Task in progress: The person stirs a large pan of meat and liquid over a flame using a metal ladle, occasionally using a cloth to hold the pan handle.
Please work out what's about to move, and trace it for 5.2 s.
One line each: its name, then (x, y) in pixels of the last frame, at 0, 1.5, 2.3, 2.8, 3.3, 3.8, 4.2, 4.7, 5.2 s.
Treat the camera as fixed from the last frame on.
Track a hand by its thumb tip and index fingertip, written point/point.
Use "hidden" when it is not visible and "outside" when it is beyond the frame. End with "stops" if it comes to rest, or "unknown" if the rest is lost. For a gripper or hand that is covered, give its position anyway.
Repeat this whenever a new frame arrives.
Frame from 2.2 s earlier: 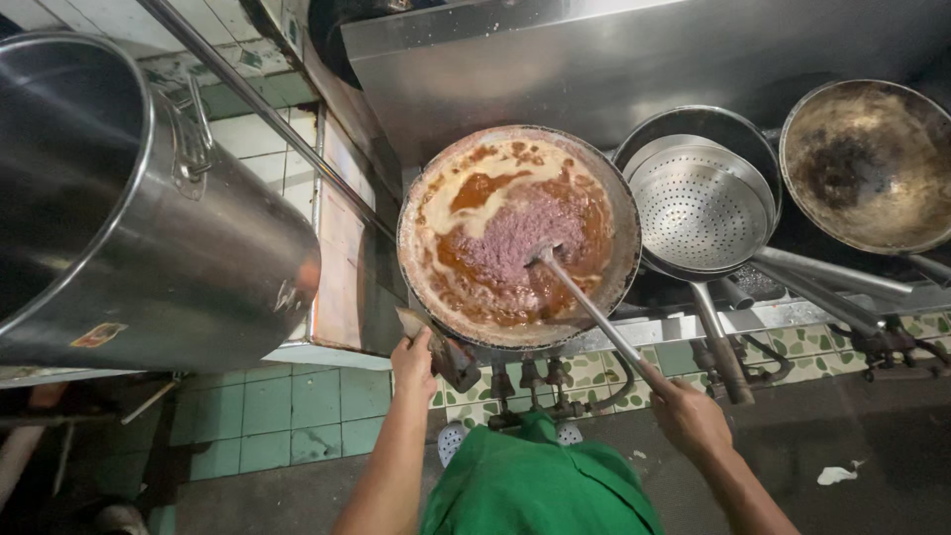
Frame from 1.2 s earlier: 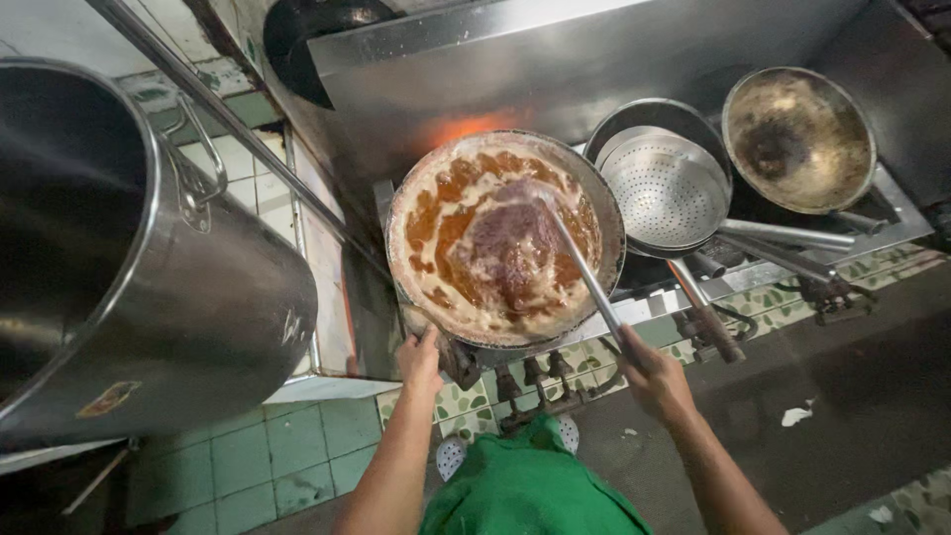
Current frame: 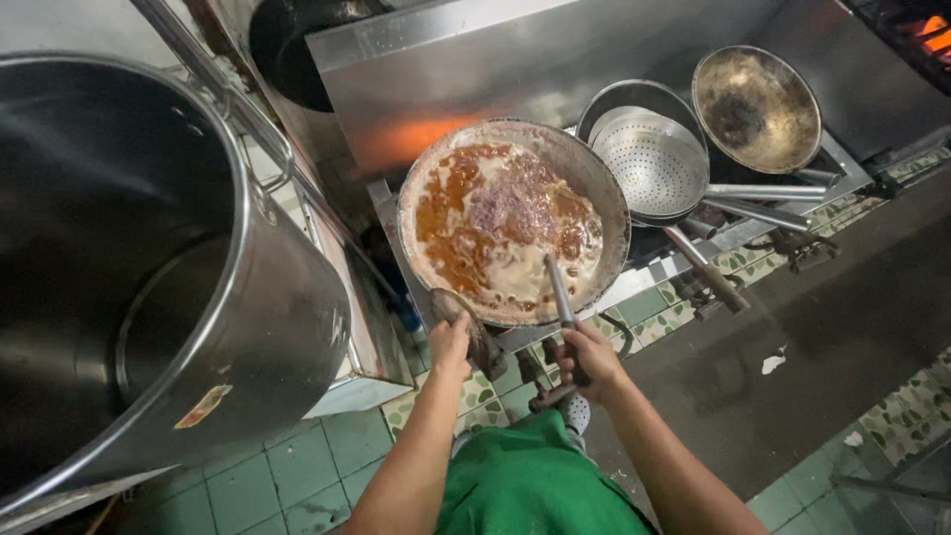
long metal ladle: (559, 290) (567, 328) (564, 268) (581, 253) (525, 219) (556, 239) (597, 246) (655, 253) (678, 296)
dark brown cloth: (473, 334) (477, 353) (475, 347) (481, 366) (489, 389) (494, 375) (494, 365) (488, 354) (492, 338)
left hand: (465, 312)/(469, 321) (461, 328)/(465, 328) (459, 327)/(460, 331) (459, 351)/(451, 358) (462, 382)/(462, 379) (468, 361)/(465, 359) (470, 352)/(467, 349) (466, 336)/(466, 338) (476, 316)/(474, 322)
right hand: (566, 330)/(564, 328) (615, 429)/(608, 385) (596, 341)/(597, 310) (635, 320)/(624, 291) (586, 264)/(565, 237) (635, 272)/(606, 255) (683, 281)/(656, 262) (763, 311)/(742, 278) (800, 376)/(780, 346)

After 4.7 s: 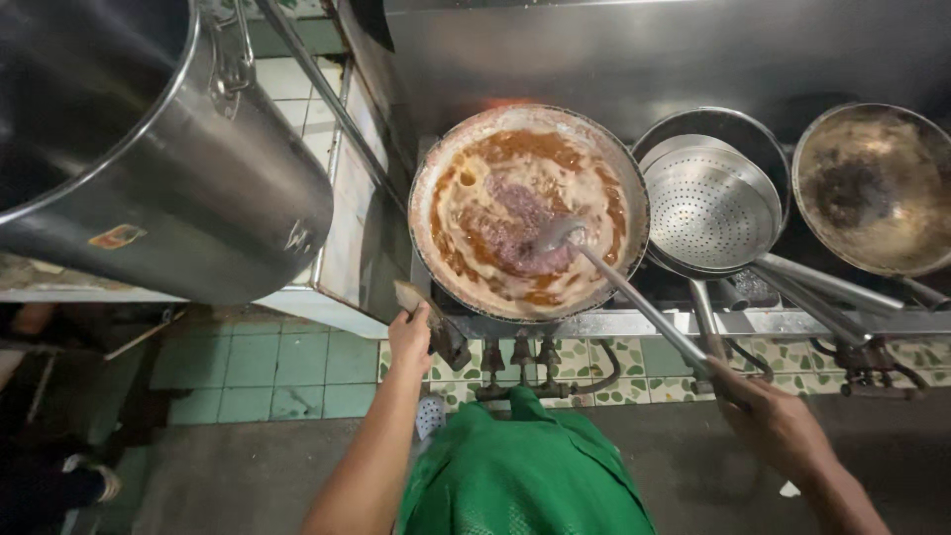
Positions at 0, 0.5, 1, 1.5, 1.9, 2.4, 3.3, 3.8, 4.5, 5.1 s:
long metal ladle: (632, 296) (650, 352) (570, 322) (562, 289) (563, 260) (568, 210) (547, 261) (555, 225) (500, 246) (575, 291)
dark brown cloth: (440, 328) (450, 316) (441, 310) (437, 308) (438, 304) (423, 310) (418, 329) (415, 340) (421, 332) (441, 327)
left hand: (424, 303)/(428, 306) (442, 289)/(443, 295) (434, 285)/(437, 293) (431, 282)/(433, 291) (430, 281)/(431, 284) (418, 289)/(419, 293) (406, 304)/(411, 306) (403, 317)/(405, 318) (406, 307)/(409, 308) (426, 303)/(416, 310)
right hand: (720, 404)/(712, 358) (738, 494)/(730, 452) (601, 417)/(603, 383) (575, 373)/(590, 338) (575, 360)/(592, 326) (578, 289)/(594, 256) (572, 339)/(583, 307) (578, 322)/(591, 280) (548, 325)/(535, 286) (638, 397)/(631, 352)

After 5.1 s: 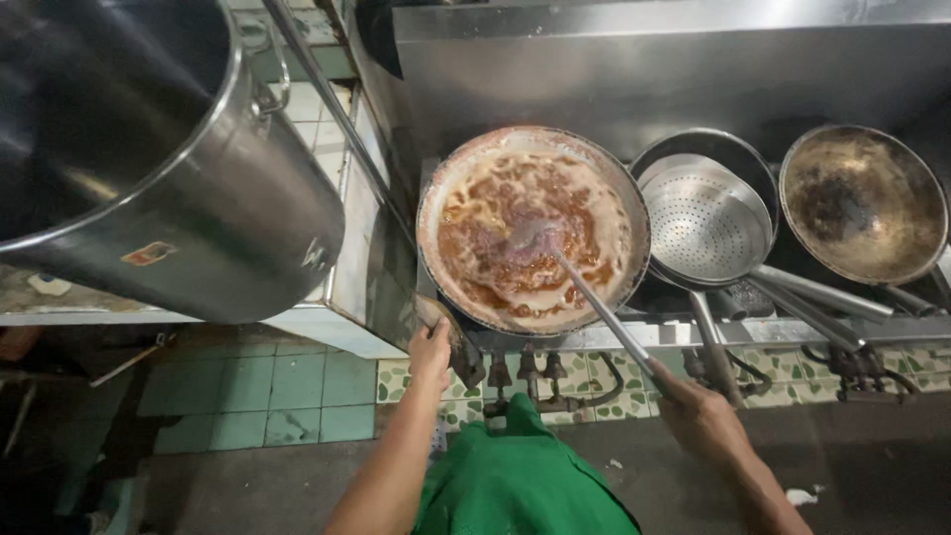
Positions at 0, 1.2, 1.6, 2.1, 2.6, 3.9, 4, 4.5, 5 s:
long metal ladle: (594, 302) (604, 216) (616, 269) (530, 309) (533, 312) (540, 341) (540, 331) (539, 291) (526, 269)
dark brown cloth: (456, 343) (420, 349) (442, 326) (441, 324) (429, 334) (446, 345) (445, 343) (432, 339) (451, 338)
left hand: (442, 320)/(430, 328) (405, 323)/(410, 325) (436, 299)/(431, 305) (437, 299)/(444, 309) (422, 306)/(429, 312) (440, 316)/(444, 327) (437, 318)/(438, 332) (424, 316)/(430, 316) (437, 317)/(436, 327)
right hand: (663, 402)/(654, 359) (645, 286)/(640, 250) (623, 353)/(640, 324) (523, 364)/(521, 353) (517, 416)/(547, 381) (537, 462)/(550, 419) (535, 444)/(552, 403) (536, 384)/(554, 352) (555, 355)/(565, 320)

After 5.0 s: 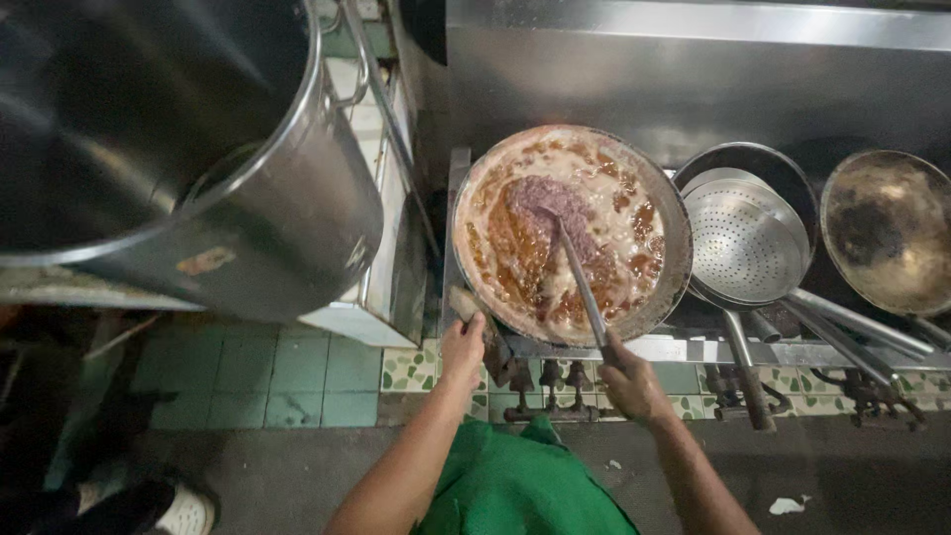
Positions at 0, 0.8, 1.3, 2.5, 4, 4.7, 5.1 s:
long metal ladle: (578, 276) (560, 278) (612, 311) (561, 253) (729, 383) (626, 333) (617, 307)
dark brown cloth: (489, 339) (511, 363) (501, 344) (489, 322) (501, 325) stops
left hand: (478, 317)/(473, 325) (488, 344)/(484, 345) (486, 324)/(484, 329) (487, 306)/(484, 310) (496, 308)/(490, 312) (495, 305)/(491, 309) (490, 302)/(481, 305)
right hand: (604, 369)/(614, 333) (642, 350)/(623, 320) (725, 361)/(684, 339) (611, 326)/(596, 296) (828, 506)/(816, 465) (667, 430)/(667, 393) (648, 396)/(656, 359)

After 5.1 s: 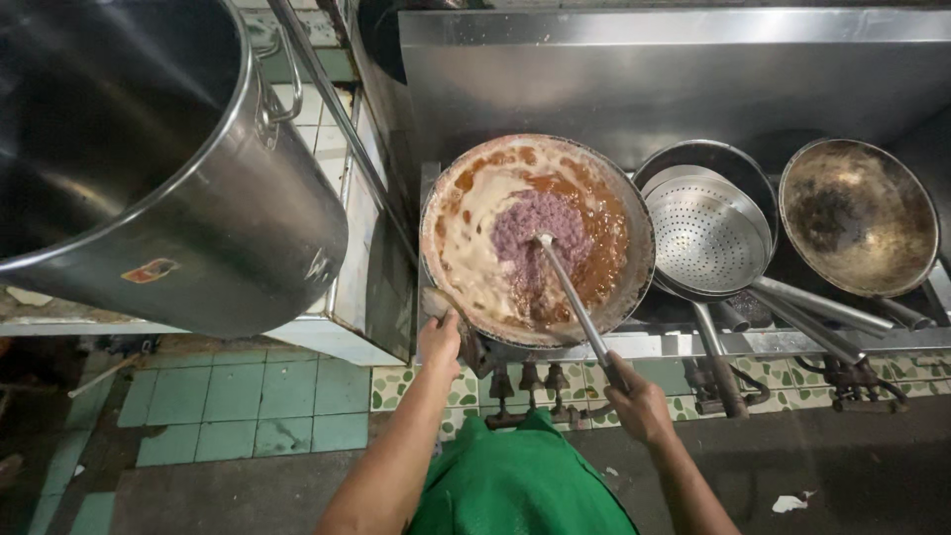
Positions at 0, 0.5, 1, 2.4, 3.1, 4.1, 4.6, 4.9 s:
long metal ladle: (575, 302) (592, 232) (591, 249) (582, 336) (563, 220) (574, 313) (610, 329) (601, 306)
dark brown cloth: (464, 333) (451, 328) (450, 328) (457, 333) (451, 332) (457, 332) (449, 338) (445, 345)
left hand: (453, 307)/(446, 312) (441, 306)/(435, 312) (442, 303)/(443, 308) (440, 308)/(444, 309) (439, 309)/(435, 314) (442, 307)/(445, 307) (430, 312)/(432, 312) (425, 320)/(427, 316)
right hand: (610, 386)/(616, 350) (617, 326)/(627, 291) (607, 327)/(618, 299) (622, 439)/(620, 396) (583, 288)/(590, 250) (628, 411)/(615, 377) (669, 436)/(658, 393) (635, 395)/(634, 360)

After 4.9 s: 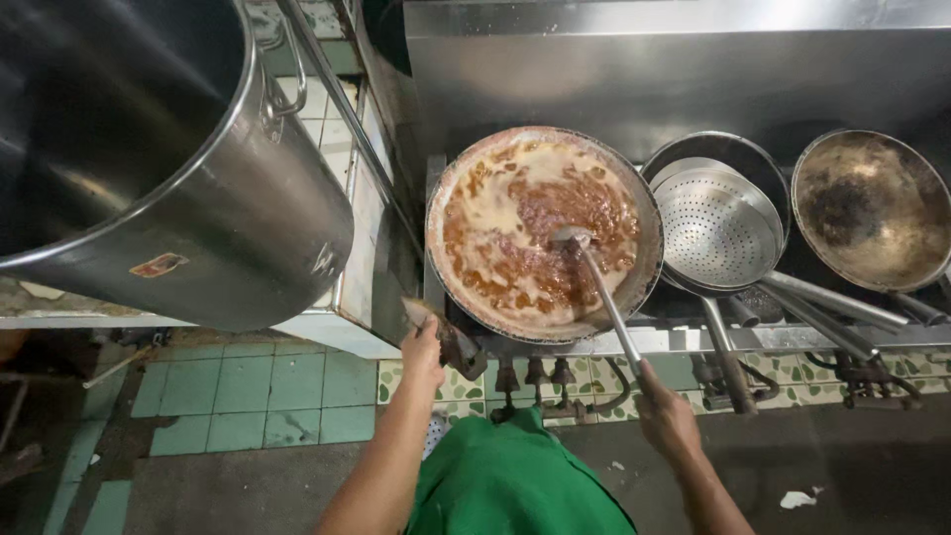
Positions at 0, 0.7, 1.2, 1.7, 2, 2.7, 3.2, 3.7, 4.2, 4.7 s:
long metal ladle: (609, 305) (561, 267) (547, 282) (572, 323) (594, 342) (594, 330) (622, 237) (592, 284) (540, 288) (528, 299)
dark brown cloth: (452, 342) (443, 342) (447, 333) (454, 333) (458, 330) (454, 326) (457, 325) (444, 336) (423, 353) (397, 359)
left hand: (432, 317)/(434, 313) (420, 319)/(425, 317) (430, 309)/(434, 312) (438, 307)/(440, 307) (443, 304)/(441, 306) (439, 300)/(437, 304) (442, 298)/(443, 304) (427, 309)/(432, 313) (402, 321)/(409, 325) (369, 325)/(386, 324)
right hand: (643, 395)/(643, 360) (565, 337)/(573, 307) (578, 365)/(575, 320) (610, 430)/(608, 384) (643, 475)/(646, 425) (629, 447)/(637, 404) (638, 327)/(646, 292) (588, 344)/(587, 333) (538, 358)/(536, 343) (528, 399)/(549, 357)

